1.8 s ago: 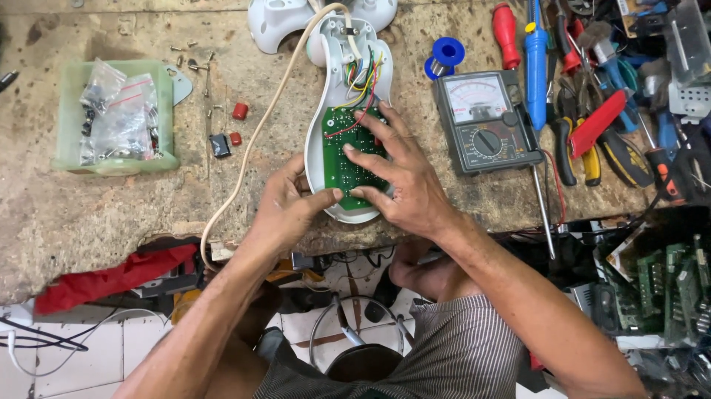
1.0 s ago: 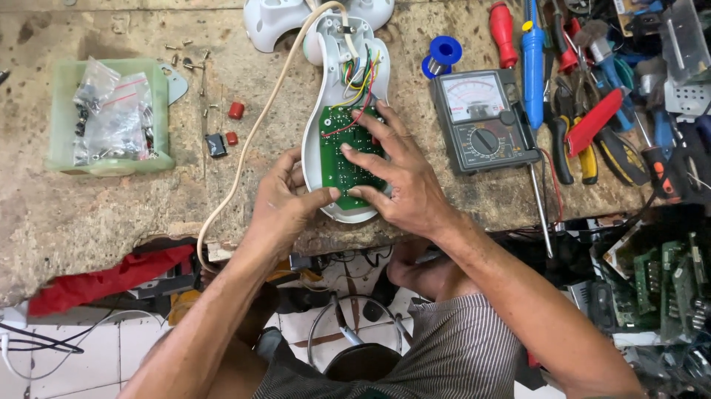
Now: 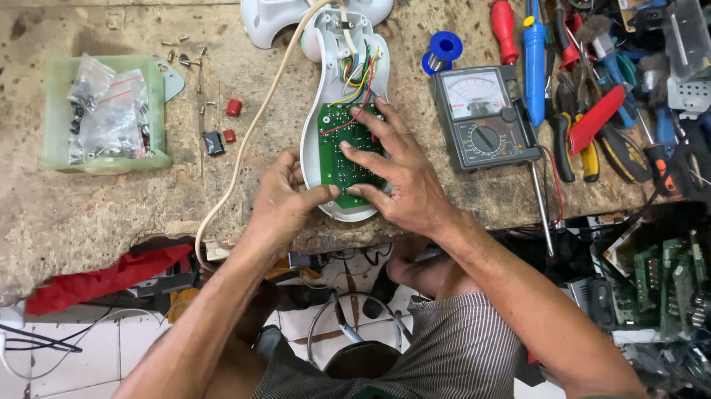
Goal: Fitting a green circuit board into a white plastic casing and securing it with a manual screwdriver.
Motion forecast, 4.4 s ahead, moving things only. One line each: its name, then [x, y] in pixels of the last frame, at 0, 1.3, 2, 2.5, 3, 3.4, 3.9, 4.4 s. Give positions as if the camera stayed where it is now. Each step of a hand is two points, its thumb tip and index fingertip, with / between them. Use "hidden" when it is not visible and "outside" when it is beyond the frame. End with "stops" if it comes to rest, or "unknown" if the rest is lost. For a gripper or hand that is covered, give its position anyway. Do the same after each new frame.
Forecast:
left hand: [340, 192]/[320, 147] [339, 186]/[305, 131] [345, 170]/[342, 120] [345, 175]/[346, 134] [342, 177]/[347, 147] [340, 171]/[345, 145] [347, 165]/[355, 138] [346, 165]/[355, 138]
right hand: [347, 187]/[337, 151] [347, 189]/[338, 150] [353, 186]/[344, 151] [366, 170]/[378, 110] [363, 174]/[362, 124] [365, 173]/[361, 122] [370, 169]/[363, 124] [362, 189]/[365, 116]

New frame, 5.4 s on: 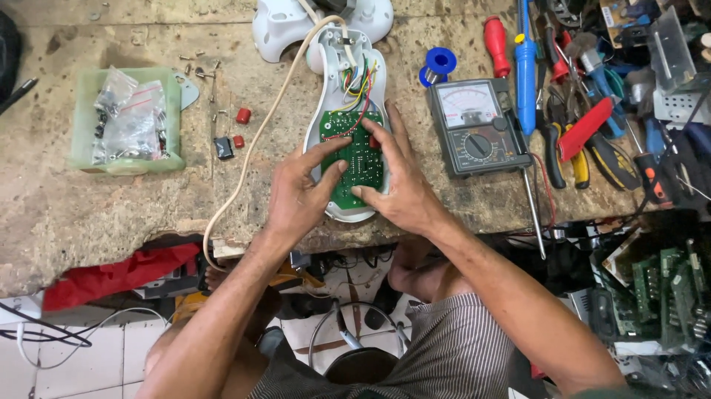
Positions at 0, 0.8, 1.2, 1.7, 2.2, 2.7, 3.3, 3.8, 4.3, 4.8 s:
green circuit board: [351, 160] [352, 159] [352, 159] [353, 160] [357, 160] [366, 163] [365, 154] [381, 168] [418, 166] [409, 169]
left hand: [343, 165]/[350, 141] [338, 164]/[345, 143] [341, 164]/[348, 144] [331, 176]/[313, 145] [340, 193]/[330, 178] [345, 194]/[358, 167] [349, 192]/[351, 179] [374, 206]/[371, 177] [350, 203]/[355, 170] [352, 204]/[352, 172]
right hand: [353, 191]/[363, 119] [347, 195]/[361, 118] [342, 190]/[363, 119] [344, 220]/[372, 127] [353, 223]/[369, 132] [367, 209]/[368, 139] [351, 220]/[378, 115] [377, 231]/[393, 126] [448, 154]/[420, 142] [433, 167]/[419, 140]

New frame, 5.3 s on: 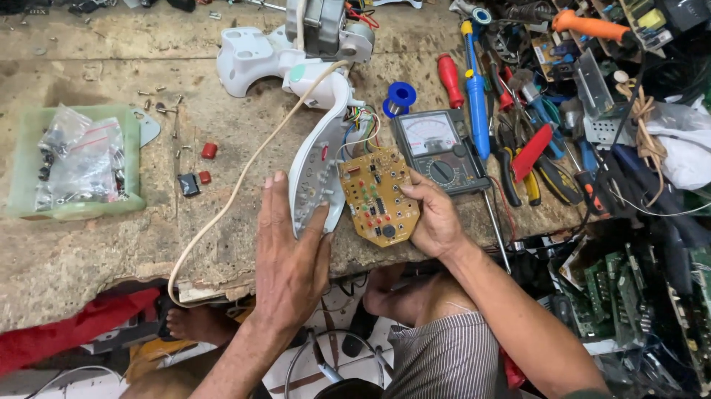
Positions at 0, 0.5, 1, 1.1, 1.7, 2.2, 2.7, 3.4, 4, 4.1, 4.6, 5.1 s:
green circuit board: [379, 196] [380, 198] [377, 198] [378, 198] [377, 198] [376, 199] [364, 203] [365, 198] [365, 184] [376, 187] [363, 184] [347, 192]
white plastic fan casing with motor: [320, 147] [321, 146] [321, 146] [321, 146] [321, 147] [320, 148] [320, 151] [320, 151] [333, 147] [336, 148] stops
left hand: [324, 233]/[323, 201] [327, 234]/[323, 202] [326, 232]/[328, 205] [327, 232]/[329, 205] [328, 231]/[329, 204] [327, 230]/[329, 202] [392, 259]/[371, 211] [380, 250]/[359, 209] [364, 104]/[352, 125] [352, 102]/[351, 108] [322, 120]/[333, 111] [332, 142]/[322, 110]
right hand: [405, 189]/[390, 166] [404, 189]/[388, 168] [403, 189]/[390, 163] [401, 188]/[388, 163] [401, 188]/[386, 162] [403, 183]/[387, 161] [394, 195]/[371, 172] [375, 214]/[361, 171] [373, 211]/[366, 168] [384, 207]/[373, 163] [345, 221]/[383, 160] [345, 211]/[382, 149]

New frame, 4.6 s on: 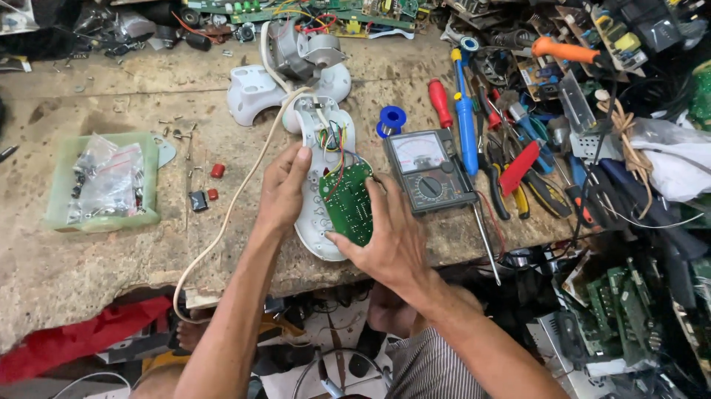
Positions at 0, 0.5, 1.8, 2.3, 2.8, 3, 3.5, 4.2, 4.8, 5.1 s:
green circuit board: [349, 203] [335, 210] [331, 205] [326, 203] [326, 203] [327, 203] [326, 205] [325, 204] [321, 204] [321, 233]
white plastic fan casing with motor: [327, 172] [326, 174] [324, 172] [322, 171] [322, 171] [322, 173] [322, 174] [321, 171] [323, 178] [325, 152]
left hand: [310, 146]/[322, 137] [318, 165]/[311, 136] [327, 202]/[294, 142] [316, 191]/[293, 142] [320, 188]/[305, 149] [323, 190]/[306, 151] [320, 197]/[302, 156] [328, 211]/[306, 169] [315, 203]/[305, 170] [310, 211]/[313, 193]
right hand: [332, 237]/[367, 181] [333, 228]/[365, 171] [346, 210]/[358, 178] [339, 211]/[353, 171] [339, 212]/[353, 170] [339, 211]/[352, 173] [347, 208]/[354, 179] [342, 208]/[353, 169] [196, 142]/[201, 136] [199, 148]/[200, 159]

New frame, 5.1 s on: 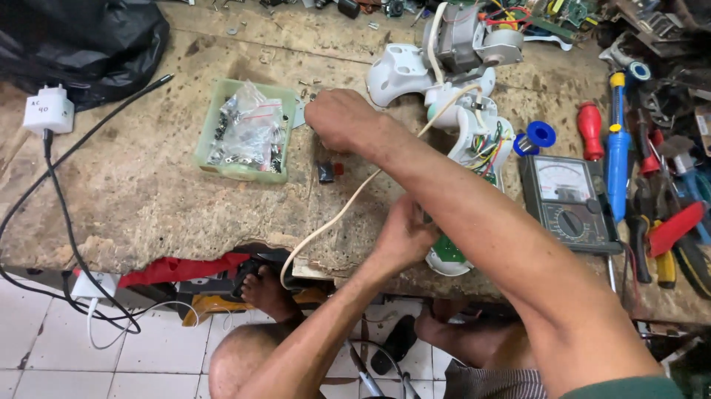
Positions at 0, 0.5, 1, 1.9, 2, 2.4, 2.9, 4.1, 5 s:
green circuit board: [450, 246] [462, 219] [466, 218] stops
white plastic fan casing with motor: [472, 161] [463, 186] [474, 184] stops
small metal screw: hidden [333, 100] [538, 196] [497, 251] [483, 259] [462, 265] [457, 262] [445, 262] [460, 262]
left hand: [443, 220]/[452, 202] [460, 220]/[452, 179] [477, 228]/[462, 181] [473, 225]/[460, 181] [470, 221]/[458, 180] [465, 221]/[454, 180] [465, 221]/[456, 181] [473, 223]/[462, 180] [472, 224]/[463, 180]
right hand: [335, 123]/[334, 134] [338, 93]/[336, 101] [539, 201]/[540, 199] [496, 250]/[498, 248] [485, 255]/[484, 255] [466, 264]/[465, 265] [461, 260]/[459, 262] [450, 262]/[468, 269] [460, 266]/[461, 262]

